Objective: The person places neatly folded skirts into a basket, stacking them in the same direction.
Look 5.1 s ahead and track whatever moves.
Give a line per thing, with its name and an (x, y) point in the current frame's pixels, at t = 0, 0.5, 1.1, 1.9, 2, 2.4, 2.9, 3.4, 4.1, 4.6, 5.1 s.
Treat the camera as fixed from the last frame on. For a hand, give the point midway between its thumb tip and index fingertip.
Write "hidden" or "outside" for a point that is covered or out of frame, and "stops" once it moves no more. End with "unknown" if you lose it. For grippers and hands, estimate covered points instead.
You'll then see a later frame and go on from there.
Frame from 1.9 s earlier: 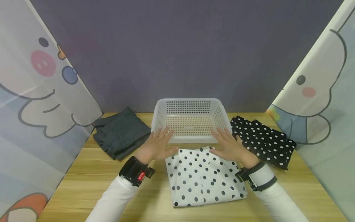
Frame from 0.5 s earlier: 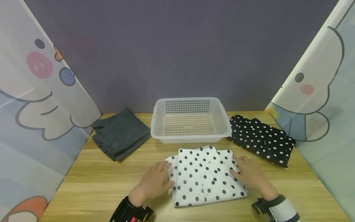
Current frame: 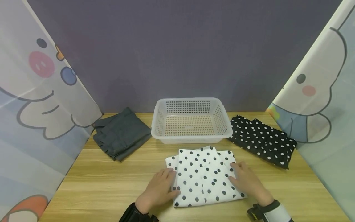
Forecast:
white skirt with black polka dots: (204, 177) (197, 177) (191, 176) (191, 176) (191, 176) (190, 176) (190, 176) (190, 176) (192, 176) (193, 173) (193, 163)
left hand: (177, 185) (169, 184) (162, 184) (161, 179) (161, 179) (161, 178) (160, 180) (161, 179) (161, 181) (161, 180) (161, 170)
right hand: (232, 175) (227, 175) (221, 175) (223, 172) (222, 172) (221, 174) (222, 175) (221, 174) (223, 175) (227, 176) (226, 166)

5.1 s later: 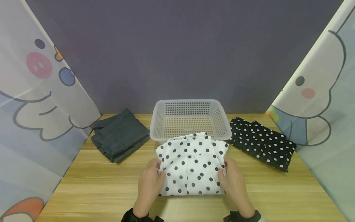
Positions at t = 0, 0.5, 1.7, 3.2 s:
white skirt with black polka dots: (192, 165) (193, 151) (191, 119) (192, 120)
left hand: (159, 172) (161, 157) (161, 121) (169, 118)
right hand: (225, 169) (225, 154) (221, 117) (214, 115)

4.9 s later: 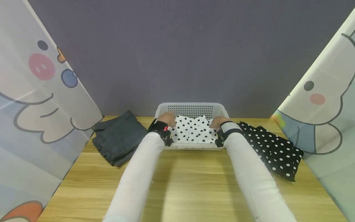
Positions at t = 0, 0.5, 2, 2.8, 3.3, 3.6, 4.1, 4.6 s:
left hand: (172, 124) (171, 126) (170, 156) (171, 170) (179, 174) (183, 175) (192, 176) (195, 180)
right hand: (213, 129) (209, 128) (219, 157) (230, 161) (252, 149) (257, 150) (260, 151) (260, 156)

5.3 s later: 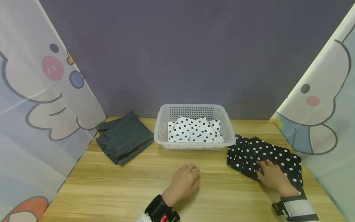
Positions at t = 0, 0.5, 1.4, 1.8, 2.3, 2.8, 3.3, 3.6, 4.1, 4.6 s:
black skirt with white polka dots: (266, 163) (264, 169) (258, 179) (249, 181) (235, 182) (226, 181) (214, 179) (209, 179) (204, 180) (198, 180)
left hand: (199, 180) (200, 180) (212, 183) (218, 188) (216, 193) (205, 194) (193, 193) (188, 193) (181, 194) (175, 192)
right hand: (262, 170) (262, 179) (257, 194) (249, 196) (236, 196) (226, 195) (220, 192) (226, 187) (230, 186) (223, 186)

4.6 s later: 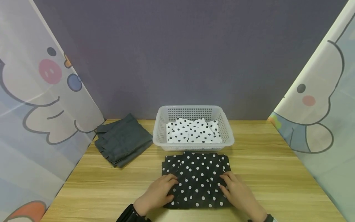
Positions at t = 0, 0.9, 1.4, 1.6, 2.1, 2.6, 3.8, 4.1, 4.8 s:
black skirt with white polka dots: (197, 181) (194, 180) (194, 180) (194, 179) (193, 179) (194, 178) (196, 181) (196, 182) (197, 173)
left hand: (175, 194) (170, 189) (167, 181) (165, 180) (165, 183) (164, 181) (165, 186) (165, 187) (164, 179)
right hand: (222, 186) (218, 183) (224, 178) (225, 179) (224, 180) (224, 180) (224, 183) (227, 185) (229, 176)

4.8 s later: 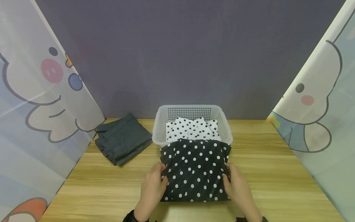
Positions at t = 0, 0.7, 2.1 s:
black skirt with white polka dots: (195, 171) (195, 154) (193, 123)
left hand: (163, 177) (164, 158) (166, 124)
right hand: (226, 174) (225, 156) (220, 121)

